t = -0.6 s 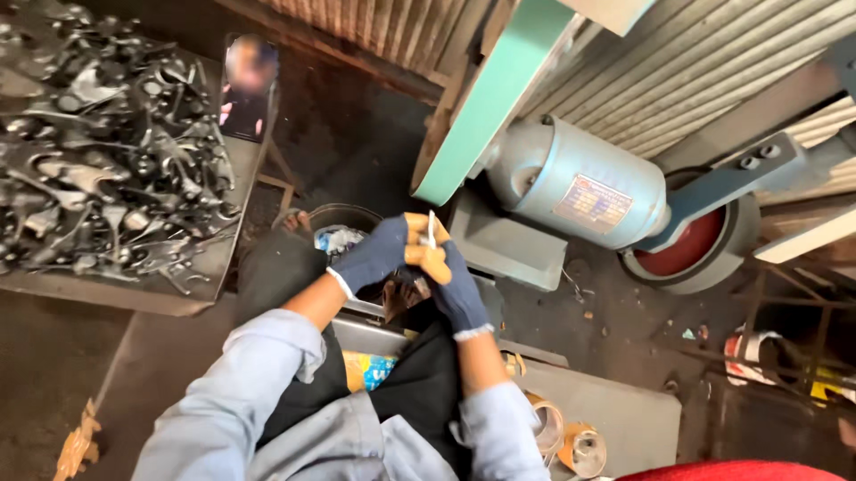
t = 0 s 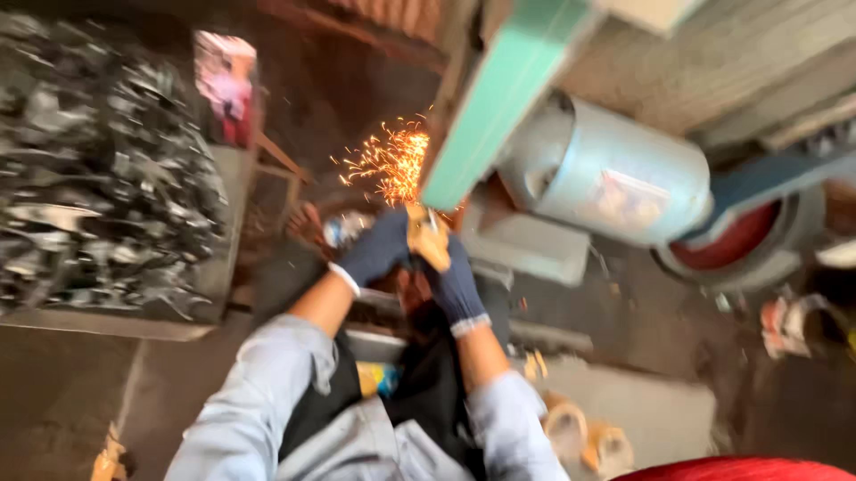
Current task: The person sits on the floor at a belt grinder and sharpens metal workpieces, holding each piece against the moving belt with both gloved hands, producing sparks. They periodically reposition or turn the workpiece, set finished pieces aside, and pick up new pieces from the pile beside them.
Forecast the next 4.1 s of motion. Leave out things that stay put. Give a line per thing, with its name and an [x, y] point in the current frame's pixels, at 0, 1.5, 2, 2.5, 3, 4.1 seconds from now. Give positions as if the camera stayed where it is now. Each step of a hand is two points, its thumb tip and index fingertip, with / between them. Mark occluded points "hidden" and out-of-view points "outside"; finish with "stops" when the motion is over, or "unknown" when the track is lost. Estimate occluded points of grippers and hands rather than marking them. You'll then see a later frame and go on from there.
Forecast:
forked metal workpiece: [432, 222] [432, 221] [431, 258] [433, 211] [486, 197] hidden
left hand: [430, 244]/[439, 228] [434, 235]/[439, 225] [438, 292]/[453, 239] [432, 216]/[427, 211] [466, 214]/[470, 217] [207, 228]/[206, 219]
right hand: [418, 257]/[421, 235] [412, 252]/[418, 235] [441, 256]/[421, 255] [438, 216]/[431, 215] [484, 195]/[476, 198] [358, 348]/[365, 309]

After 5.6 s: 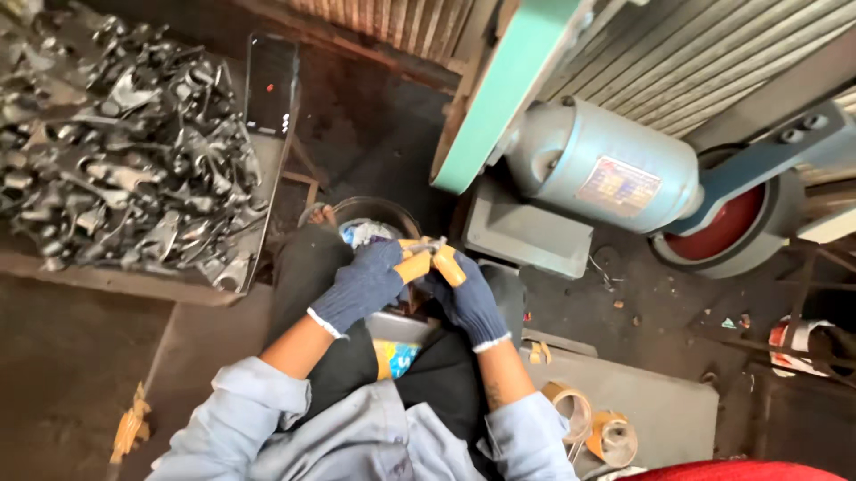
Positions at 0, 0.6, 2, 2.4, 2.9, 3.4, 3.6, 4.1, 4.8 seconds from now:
forked metal workpiece: [428, 249] [442, 206] [470, 274] [469, 365] [461, 358] [450, 205] [444, 203] [461, 212] [454, 210]
left hand: [419, 261]/[420, 252] [436, 208]/[440, 205] [463, 314]/[469, 290] [449, 363]/[457, 327] [441, 357]/[454, 324] [443, 211]/[446, 207] [430, 211]/[434, 198] [449, 223]/[450, 214] [446, 232]/[452, 227]
right hand: [436, 256]/[420, 251] [452, 211]/[442, 209] [488, 287]/[468, 269] [459, 377]/[495, 352] [451, 369]/[484, 344] [458, 213]/[447, 209] [451, 210]/[440, 209] [471, 218]/[459, 218] [452, 219]/[449, 213]

